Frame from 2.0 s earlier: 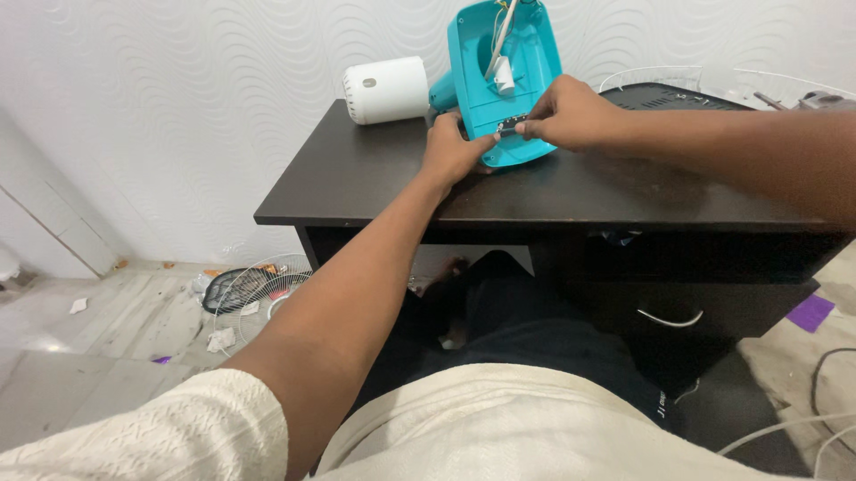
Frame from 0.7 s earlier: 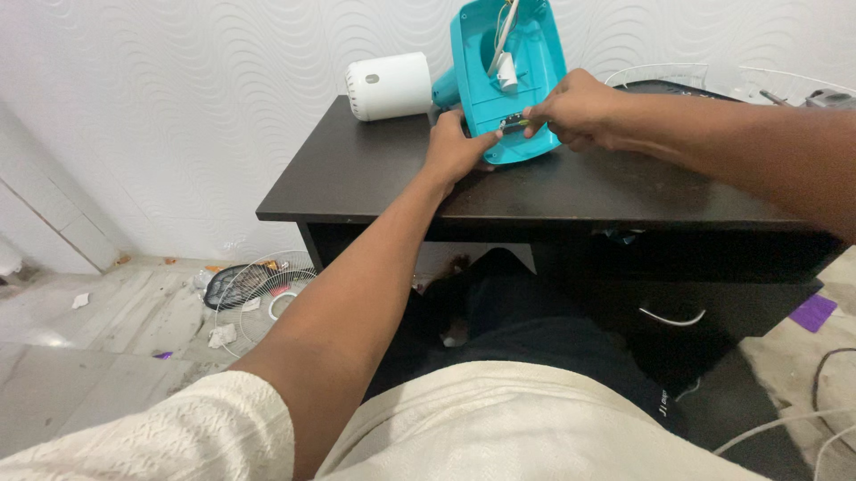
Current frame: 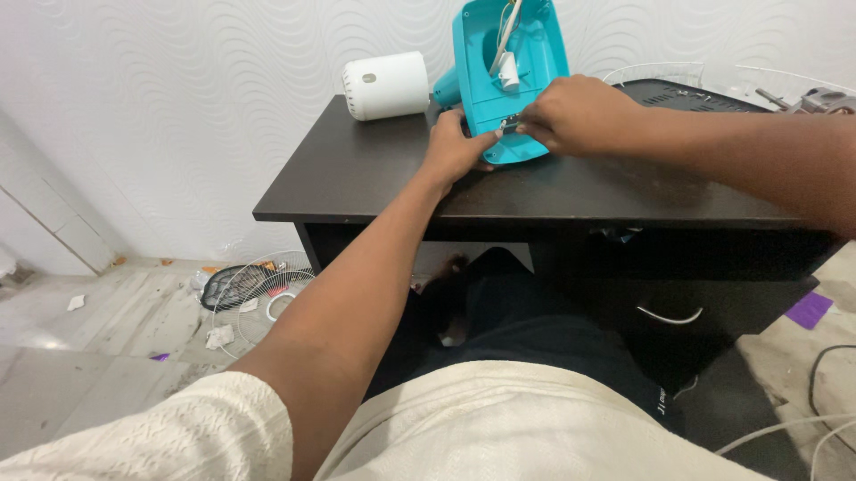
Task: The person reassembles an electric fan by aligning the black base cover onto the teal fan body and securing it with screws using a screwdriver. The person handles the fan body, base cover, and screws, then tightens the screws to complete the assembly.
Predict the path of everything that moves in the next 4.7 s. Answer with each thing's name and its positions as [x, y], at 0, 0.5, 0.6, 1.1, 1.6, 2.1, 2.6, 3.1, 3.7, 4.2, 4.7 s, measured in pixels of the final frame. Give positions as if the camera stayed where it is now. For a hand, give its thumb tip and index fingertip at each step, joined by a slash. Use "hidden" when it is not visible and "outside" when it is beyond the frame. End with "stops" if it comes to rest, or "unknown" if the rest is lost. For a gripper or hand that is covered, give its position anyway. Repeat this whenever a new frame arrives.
teal fan body: [507, 77] [505, 78] [510, 78] [505, 80] [502, 82] [504, 80] [507, 81] [511, 83] [519, 91] [506, 88] [506, 89]
yellow-handled screwdriver: [531, 120] [537, 118] [542, 119] [583, 111] [577, 113] [564, 119] [567, 124] [741, 56] [679, 56] [722, 69] [718, 70]
left hand: [500, 133]/[491, 123] [497, 135]/[486, 120] [501, 133]/[493, 118] [483, 111]/[474, 112] [475, 111]/[475, 111] [468, 119]/[465, 116] [472, 121]/[469, 122] [475, 84]/[472, 76] [503, 87]/[510, 62] [490, 92]/[486, 48] [486, 99]/[478, 63]
right hand: [525, 134]/[531, 128] [529, 127]/[535, 119] [540, 126]/[547, 122] [579, 118]/[580, 105] [568, 117]/[575, 109] [567, 118]/[570, 120] [571, 120]/[572, 122] [723, 77]/[737, 73] [680, 77]/[685, 73] [724, 94]/[718, 87] [717, 98]/[722, 89]

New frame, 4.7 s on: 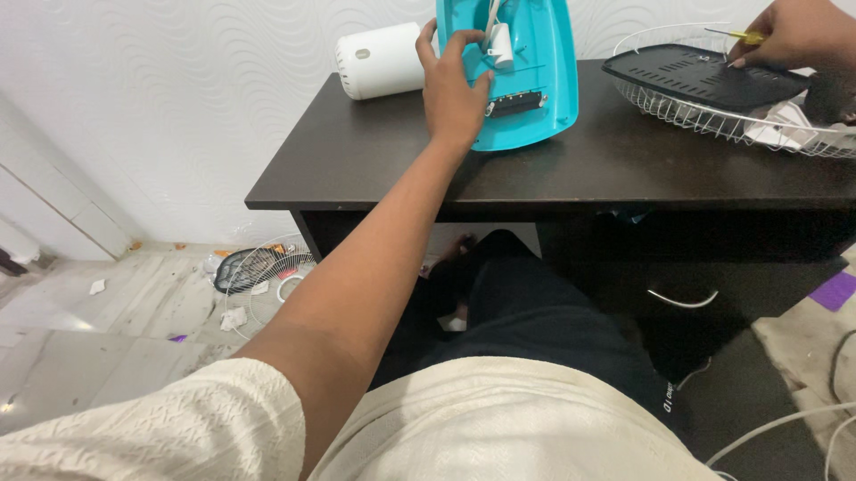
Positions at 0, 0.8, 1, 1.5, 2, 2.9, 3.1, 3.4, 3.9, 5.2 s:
teal fan body: [508, 64] [508, 64] [506, 64] [504, 66] [509, 75] [496, 83] [498, 83] [501, 82] [503, 79] [506, 74]
yellow-handled screwdriver: [741, 36] [736, 44] [728, 49] [735, 23] [568, 66] [523, 48] [520, 44] [518, 40] [512, 40] [508, 62]
left hand: [488, 76]/[478, 38] [494, 65]/[484, 49] [488, 61]/[481, 52] [488, 61]/[479, 54] [492, 65]/[487, 59] [489, 70]/[481, 62] stops
right hand: [738, 67]/[745, 58] [730, 71]/[751, 58] [729, 69]/[749, 54] [726, 56]/[746, 49] [549, 89]/[548, 79] [500, 70]/[503, 57] [499, 64]/[498, 54] [500, 64]/[504, 54] [498, 68]/[504, 54] [503, 78]/[507, 61]

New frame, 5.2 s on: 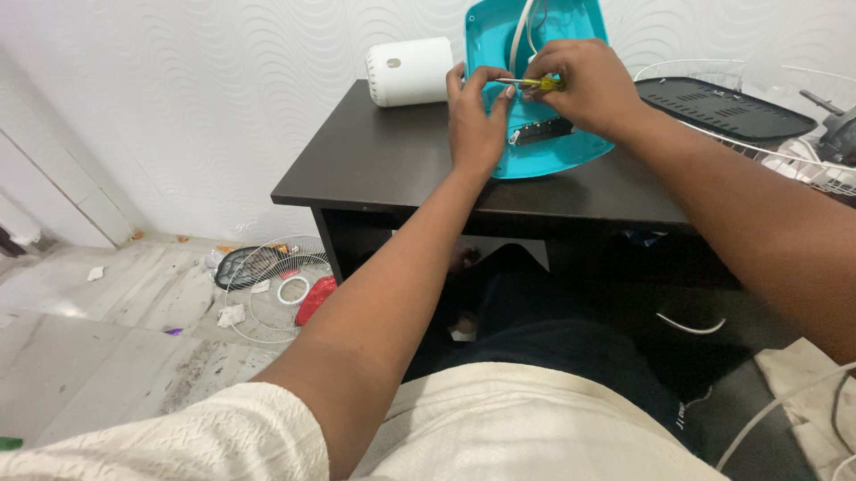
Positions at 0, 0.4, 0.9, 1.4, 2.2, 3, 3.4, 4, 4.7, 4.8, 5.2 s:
teal fan body: [531, 94] [534, 89] [547, 89] [547, 88] [551, 82] [551, 89] stops
yellow-handled screwdriver: [534, 83] [567, 89] [559, 178] [556, 162] [588, 124] [600, 53] [595, 45] [588, 55] [587, 83] stops
white cylindrical capacitor: hidden [540, 77] [540, 77] [540, 77] [545, 73] [550, 68] [552, 68] [550, 62] [552, 55] [554, 55] [560, 51]
small metal screw: hidden hidden hidden hidden hidden [565, 75] [562, 67] [552, 71] [552, 63] [551, 64] [550, 70]
left hand: [512, 89]/[506, 80] [497, 93]/[512, 73] [511, 119]/[521, 76] [514, 109]/[516, 77] [538, 98]/[529, 89] [550, 89]/[541, 82] stops
right hand: [528, 97]/[533, 81] [548, 90]/[552, 80] [547, 192]/[549, 165] [536, 183]/[546, 167] [564, 142]/[568, 136] [571, 74]/[575, 63] [568, 67]/[566, 59] [554, 80]/[560, 76] [557, 63]/[559, 83] [557, 63]/[558, 82] [557, 65]/[562, 76]

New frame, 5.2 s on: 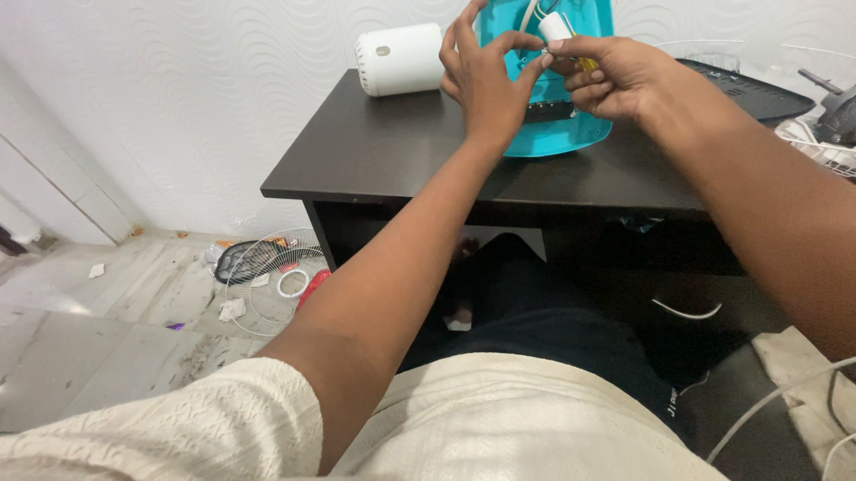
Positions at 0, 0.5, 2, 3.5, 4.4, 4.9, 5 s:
yellow-handled screwdriver: [586, 60] [575, 46] [579, 47] [571, 50] [563, 48] [559, 38] [553, 41]
white cylindrical capacitor: [555, 29] [557, 37] [550, 43] [548, 46] [537, 46] stops
left hand: [550, 65]/[536, 60] [540, 66]/[531, 72] [525, 69]/[518, 71] [522, 65]/[523, 52] [528, 72]/[520, 66] stops
right hand: [553, 45]/[558, 57] [552, 52]/[552, 52] [543, 68]/[551, 55] [545, 61]/[556, 66] [542, 59]/[555, 50] [572, 38]/[582, 33] [569, 45]/[571, 41]

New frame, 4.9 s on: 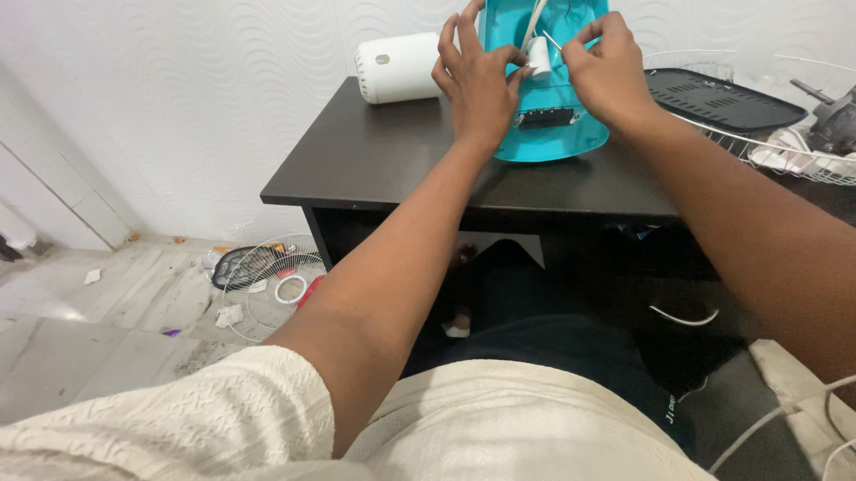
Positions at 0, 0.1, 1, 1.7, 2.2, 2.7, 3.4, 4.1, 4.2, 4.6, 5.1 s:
yellow-handled screwdriver: [559, 47] [553, 49] [562, 33] [557, 34] [551, 34] [544, 37] [542, 33] [544, 31] stops
right hand: [572, 47]/[581, 42] [568, 53]/[571, 50] [551, 32]/[565, 19] [549, 31]/[562, 17] [570, 43]/[563, 8] [559, 16]/outside [542, 9]/outside [551, 11]/outside [545, 8]/[586, 4] [548, 5]/outside [552, 7]/[587, 1]

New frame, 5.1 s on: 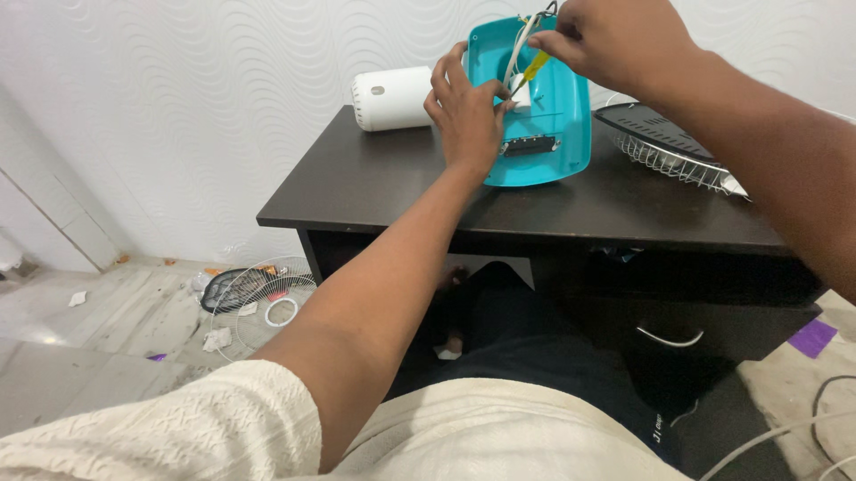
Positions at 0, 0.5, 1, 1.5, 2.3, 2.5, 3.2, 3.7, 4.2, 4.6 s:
right hand: [538, 46]/[571, 41] [539, 43]/[549, 32] [527, 48]/[559, 40] [536, 50]/[554, 33] [541, 44]/[568, 44] [543, 44]/[555, 27] [539, 46]/[579, 50] [558, 54]/[548, 30] [536, 58]/[569, 55] [542, 40]/[563, 46]

